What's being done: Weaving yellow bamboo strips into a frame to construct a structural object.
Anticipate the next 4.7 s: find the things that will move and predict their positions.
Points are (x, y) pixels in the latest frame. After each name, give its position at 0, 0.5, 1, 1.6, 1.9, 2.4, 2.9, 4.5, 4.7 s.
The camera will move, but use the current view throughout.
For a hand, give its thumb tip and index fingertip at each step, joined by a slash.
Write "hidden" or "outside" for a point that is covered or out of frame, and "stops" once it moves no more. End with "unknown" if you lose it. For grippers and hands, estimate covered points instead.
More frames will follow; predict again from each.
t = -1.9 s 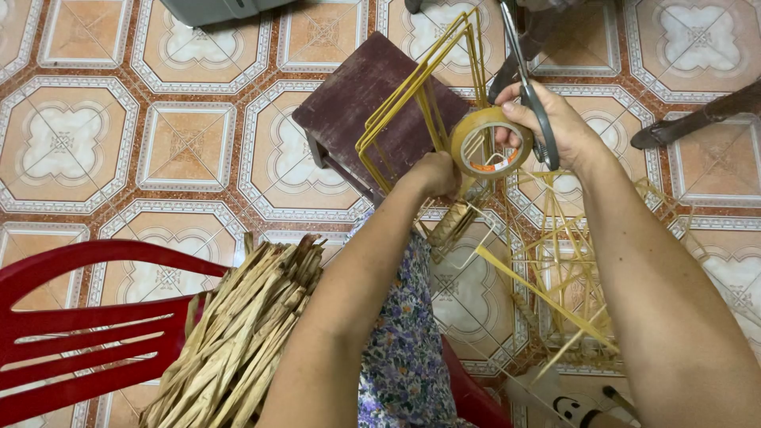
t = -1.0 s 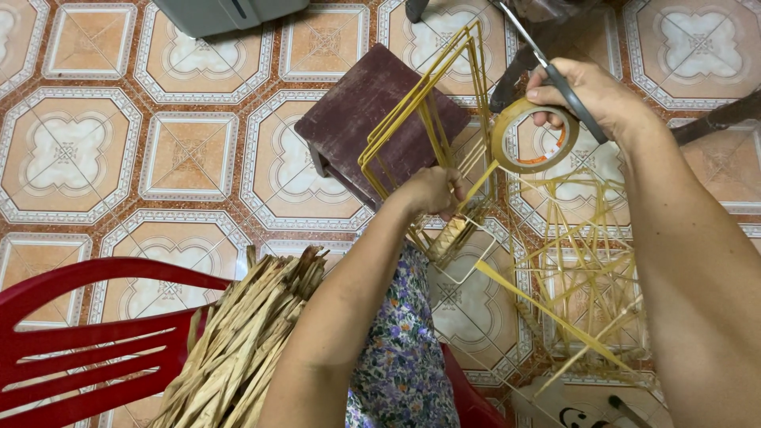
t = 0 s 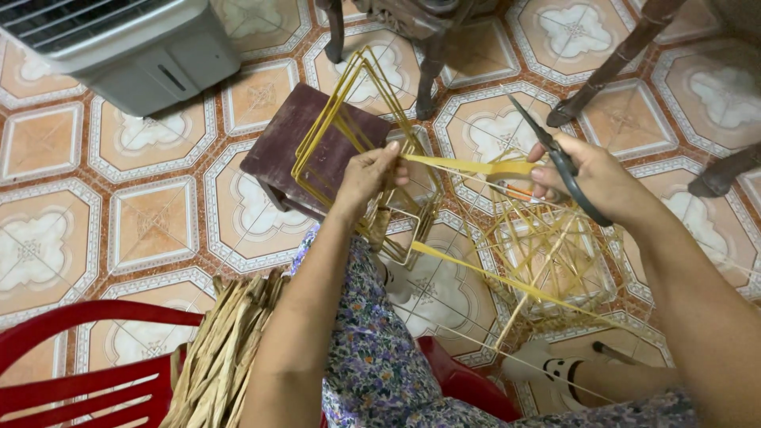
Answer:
roll of yellow tape: (521, 182) (541, 166) outside outside (736, 316) (680, 304) (677, 308) (740, 295) (604, 285)
black-handled scissors: (553, 149) (568, 128) outside outside outside outside (758, 306) outside (655, 253)
rectangular wire frame with yellow tape: (523, 285) (519, 275) (511, 280) (502, 279) (510, 280) (498, 278) (499, 282) (591, 349) (561, 344)
left hand: (390, 146)/(403, 164) (403, 151)/(404, 161) (379, 151)/(378, 160) (372, 151)/(372, 160) (373, 145)/(381, 159) (482, 191)/(483, 187) (584, 244)/(583, 235) (672, 259)/(668, 255) (564, 261)/(559, 269)
right hand: (533, 173)/(529, 165) (542, 149)/(544, 141) outside outside (751, 288)/(755, 288) (731, 291)/(731, 287) (729, 295)/(723, 288) (749, 284)/outside (609, 280)/(634, 264)

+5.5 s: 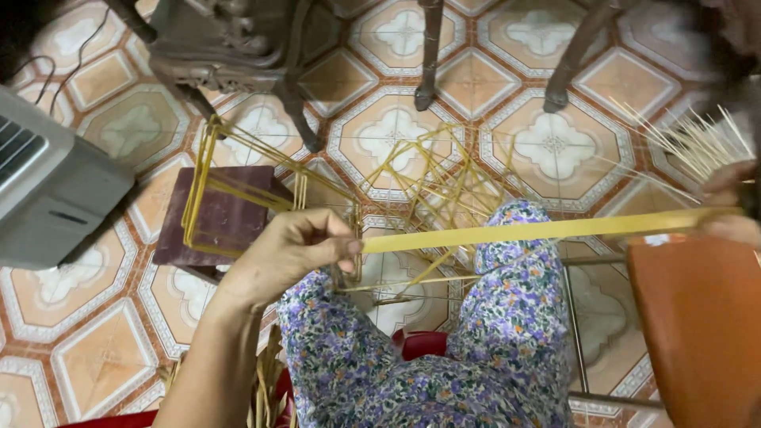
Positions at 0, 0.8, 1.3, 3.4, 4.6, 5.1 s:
roll of yellow tape: (684, 226) (598, 237) (557, 241) hidden hidden hidden
black-handled scissors: (751, 196) (665, 214) (608, 228) hidden hidden (625, 202)
rectangular wire frame with yellow tape: (434, 264) (454, 266) (423, 252) (390, 264) (398, 268) (399, 272)
left hand: (355, 250)/(355, 254) (391, 235)/(397, 232) (521, 221)/(527, 211) (239, 207)/(246, 217) (256, 219)/(254, 222) (272, 219)/(272, 221)
right hand: (696, 224)/(695, 198) (625, 233)/(628, 209) (585, 240)/(580, 223) unknown

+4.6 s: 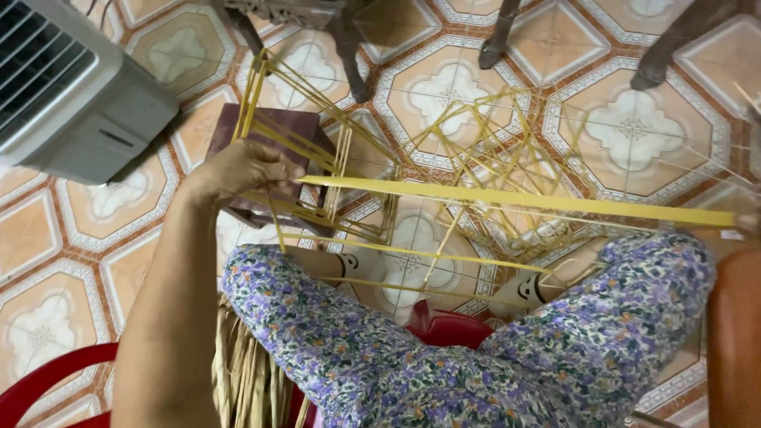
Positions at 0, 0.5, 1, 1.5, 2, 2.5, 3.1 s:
black-handled scissors: hidden (722, 208) (685, 210) (646, 199) (636, 200) (633, 209) (758, 157)
rectangular wire frame with yellow tape: (440, 247) (444, 251) (447, 255) (439, 249) (432, 248) (426, 247) (435, 228)
left hand: (297, 177)/(295, 180) (314, 179)/(313, 180) (314, 185)/(313, 181) (417, 198)/(419, 195) (477, 208)/(485, 195) (565, 233)/(584, 221) (716, 166)/(692, 175)

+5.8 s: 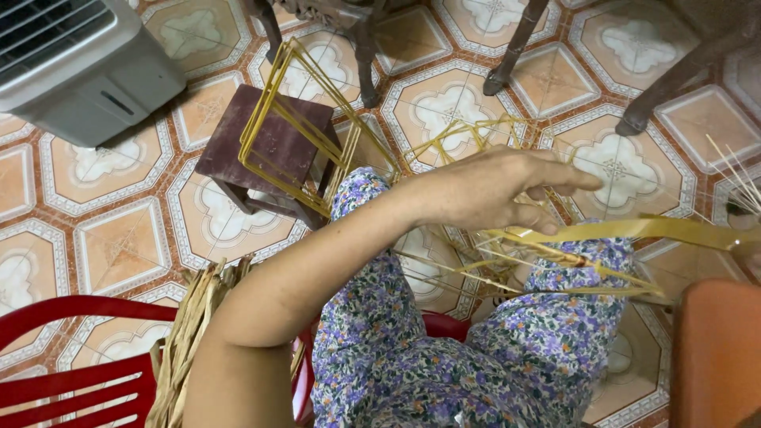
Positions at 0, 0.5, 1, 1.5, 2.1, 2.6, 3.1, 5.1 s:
roll of yellow tape: hidden (698, 204) (680, 159) (701, 200) (701, 173) (627, 89) (667, 183) (196, 99)
black-handled scissors: hidden hidden (720, 308) (621, 265) (609, 262) (692, 240) outside (660, 348)
left hand: (557, 235)/(598, 182) (615, 228)/(693, 187) (583, 185)/(624, 156) (597, 199)/(643, 177) (592, 191)/(630, 160) (556, 147)/(571, 111) (573, 221)/(610, 172) (198, 135)/(211, 130)

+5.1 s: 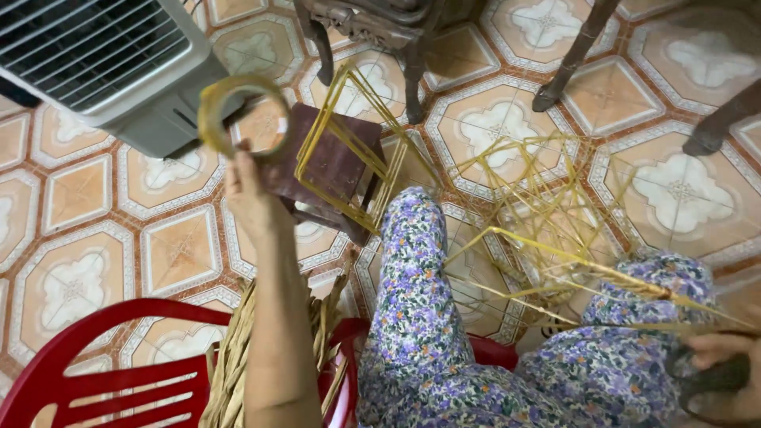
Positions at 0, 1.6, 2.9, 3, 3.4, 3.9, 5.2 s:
roll of yellow tape: (246, 119) (307, 160) stops
black-handled scissors: (708, 378) hidden hidden hidden outside stops
rectangular wire frame with yellow tape: (571, 279) (597, 272) (595, 206) (601, 213) (580, 239) (549, 221) hidden
left hand: (248, 152)/(258, 147) (367, 188)/(368, 178) (383, 161)/(397, 145) (383, 161)/(402, 153) (390, 190)/(409, 193) (340, 190)/(363, 190) (306, 258)/(310, 247)
right hand: (712, 370)/(710, 337) (597, 274)/(615, 249) unknown

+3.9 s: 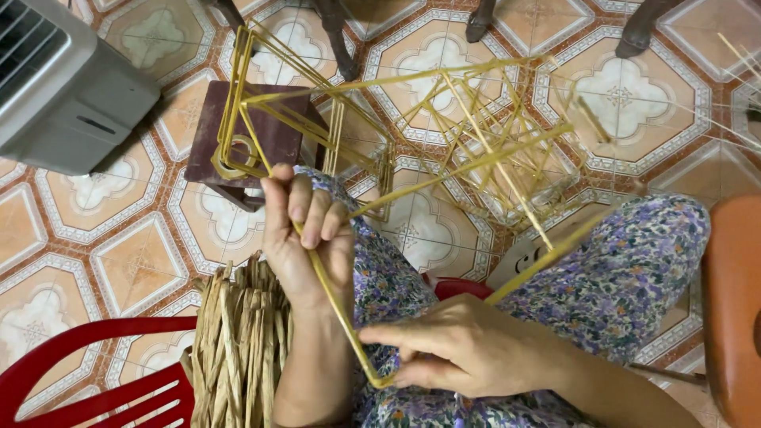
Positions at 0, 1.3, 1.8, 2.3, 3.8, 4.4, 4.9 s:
rectangular wire frame with yellow tape: (487, 166) hidden hidden (537, 225) (524, 259) stops
dried tan fiber strip: hidden hidden hidden hidden (390, 319) (507, 281) (530, 236)
left hand: (259, 185)/(282, 179) (268, 257)/(270, 246) (210, 272)/(219, 273) (293, 258)/(265, 239) (529, 246)/(525, 240) (533, 252)/(521, 234) (532, 243)/(523, 240)

